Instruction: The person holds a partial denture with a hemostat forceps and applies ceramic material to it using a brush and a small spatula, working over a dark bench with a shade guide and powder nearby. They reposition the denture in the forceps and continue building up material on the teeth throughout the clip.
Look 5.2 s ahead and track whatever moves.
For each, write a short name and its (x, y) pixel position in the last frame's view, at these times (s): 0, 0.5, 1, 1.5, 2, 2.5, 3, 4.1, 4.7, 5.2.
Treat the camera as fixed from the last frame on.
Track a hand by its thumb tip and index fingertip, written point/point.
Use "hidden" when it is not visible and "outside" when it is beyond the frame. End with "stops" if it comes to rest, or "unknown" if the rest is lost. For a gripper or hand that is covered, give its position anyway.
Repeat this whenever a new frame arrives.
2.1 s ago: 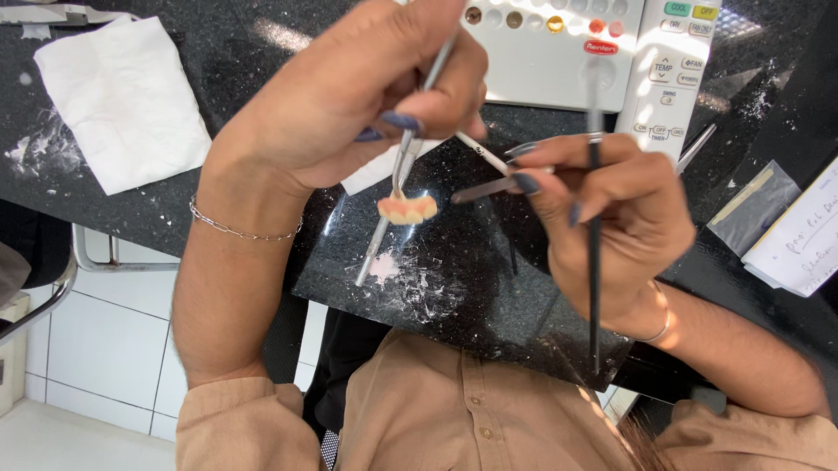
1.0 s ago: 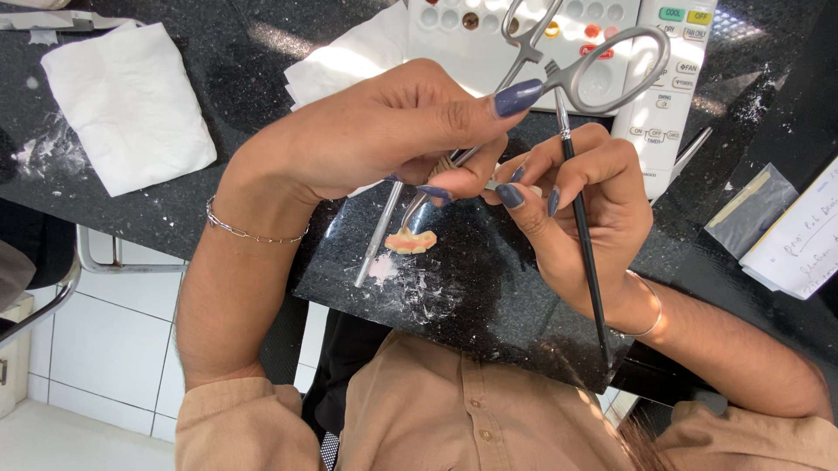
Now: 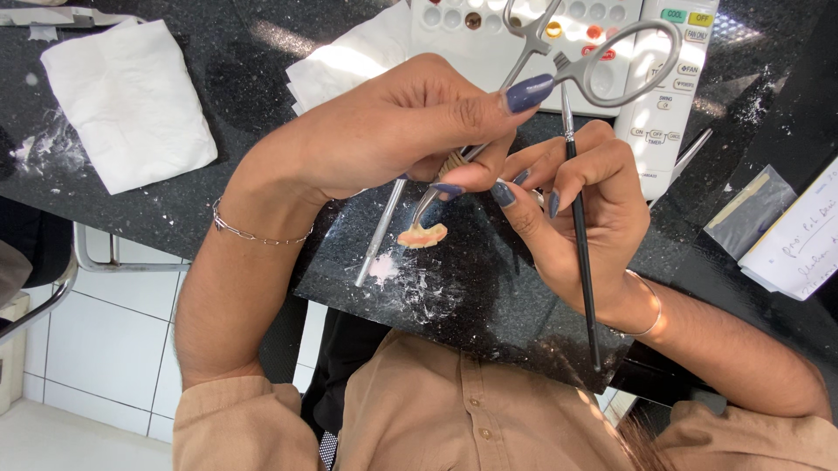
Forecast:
metal hemostat forceps: (490, 115) (490, 117) (489, 115) (490, 109) (490, 105) (488, 95) stops
partial denture with pink gum: (422, 237) (423, 237) (425, 233) (429, 226) (432, 225) (431, 221) stops
black-handled fine brush: (579, 216) (578, 211) (578, 207) (575, 203) (574, 200) (571, 196) stops
left hand: (518, 103)/(447, 197) (524, 108)/(446, 199) (515, 108)/(447, 197) (515, 98)/(446, 184) (516, 95)/(451, 181) (507, 84)/(458, 172) (512, 81)/(454, 171) stops
right hand: (512, 191)/(557, 198) (507, 191)/(556, 188) (505, 189)/(553, 185) (504, 187)/(552, 183) (502, 189)/(550, 183) (499, 184)/(547, 181) stops

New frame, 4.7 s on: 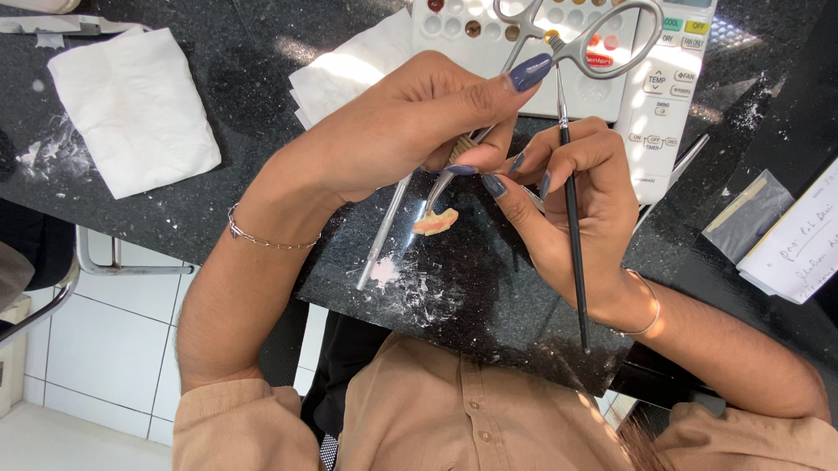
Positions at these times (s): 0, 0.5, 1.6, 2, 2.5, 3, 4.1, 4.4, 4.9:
metal hemostat forceps: (491, 102) (490, 100) (457, 91) (465, 93) (457, 94) (477, 69) (462, 85) stops
partial denture with pink gum: (436, 222) (436, 222) (442, 198) (460, 197) (439, 185) (503, 169) (455, 189) stops
black-handled fine brush: (572, 200) (569, 198) (575, 205) (585, 207) (600, 207) (599, 204) (593, 193) stops
tooth shade tab on metal strip: (517, 183) (516, 181) (510, 150) (515, 153) (539, 150) (542, 148) (520, 167) stops
left hand: (518, 89)/(461, 175) (514, 85)/(457, 171) (485, 15)/(450, 141) (470, 33)/(460, 147) (478, 47)/(505, 123) (455, 24)/(504, 56) (485, 1)/(470, 94) (489, 9)/(469, 104) (487, 6)/(467, 102)
right hand: (499, 188)/(549, 183) (498, 186)/(548, 179) (521, 167)/(554, 175) (525, 168)/(566, 179) (541, 164)/(589, 171) (539, 166)/(586, 170) (530, 169)/(581, 157) stops

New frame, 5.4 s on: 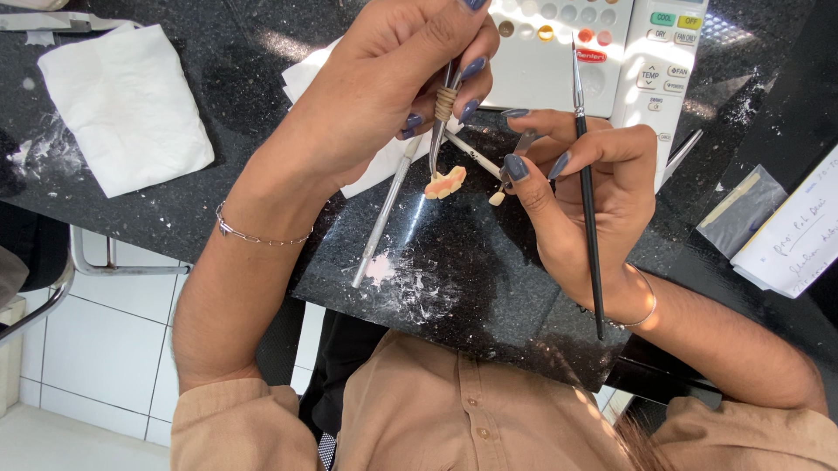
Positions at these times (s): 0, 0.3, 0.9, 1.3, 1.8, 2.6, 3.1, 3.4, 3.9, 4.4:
partial denture with pink gum: (445, 184) (443, 183) (456, 186) (460, 191) (461, 196) (459, 200) (453, 202) (452, 200) (452, 194) (455, 184)
left hand: outside/(465, 90) outside/(462, 86) outside/(473, 76) (464, 1)/(476, 74) (470, 8)/(478, 90) (473, 11)/(476, 94) (476, 10)/(472, 98) (472, 16)/(465, 101) (468, 9)/(466, 93) outside/(460, 92)

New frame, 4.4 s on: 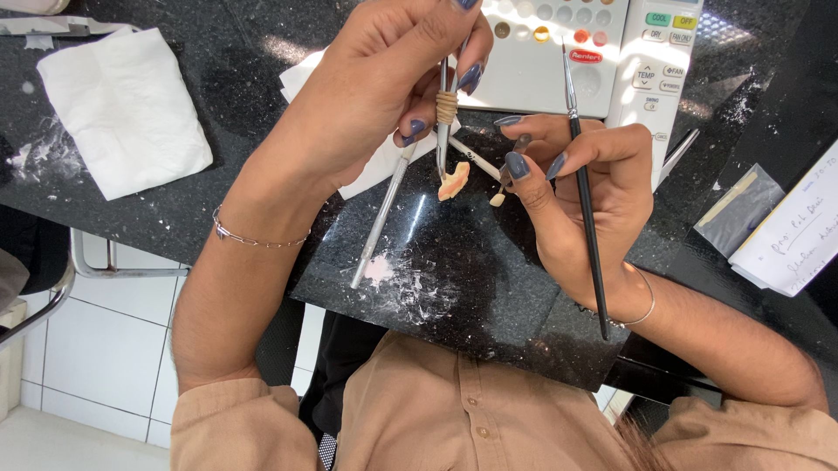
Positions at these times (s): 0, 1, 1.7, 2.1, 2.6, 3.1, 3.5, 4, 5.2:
metal hemostat forceps: (449, 79) (456, 92) (464, 104) (464, 104) (463, 105) stops
partial denture with pink gum: (453, 182) (446, 195) (439, 205) (436, 205) (434, 205) (431, 206) (430, 206) (427, 205) (424, 202)
left hand: outside/(457, 91) (478, 20)/(465, 110) (485, 49)/(470, 133) (492, 54)/(475, 129) (489, 54)/(476, 127) (496, 56)/(472, 133) (492, 58)/(472, 129) (492, 59)/(468, 130) (487, 54)/(465, 129)

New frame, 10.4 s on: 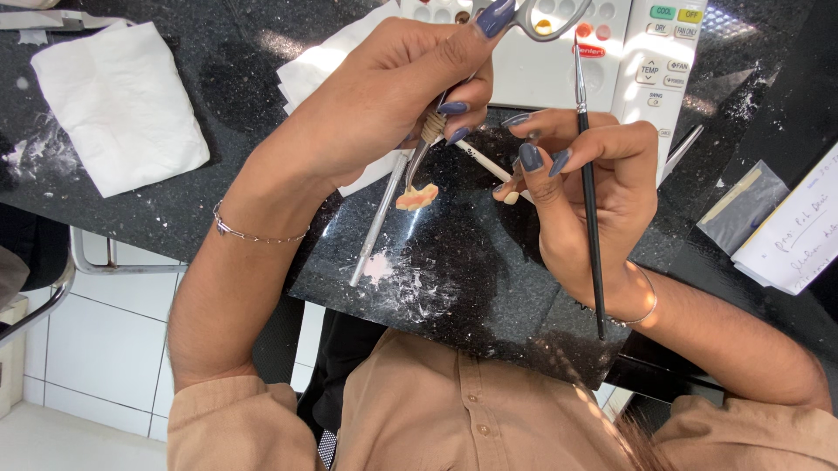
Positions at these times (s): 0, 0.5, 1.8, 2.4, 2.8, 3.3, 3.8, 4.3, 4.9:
metal hemostat forceps: (449, 94) (449, 93) (446, 91) (446, 91) (446, 90) (444, 87) (455, 98) (479, 95) (481, 98)
partial denture with pink gum: (416, 198) (416, 197) (415, 196) (415, 196) (414, 195) (413, 193) (423, 201) (448, 207) (456, 210)
left hand: (479, 41)/(462, 120) (476, 39)/(460, 119) (471, 35)/(449, 116) (473, 34)/(451, 119) (475, 34)/(452, 115) (469, 31)/(446, 111) (486, 43)/(462, 122) (520, 96)/(482, 141) (510, 77)/(492, 127)

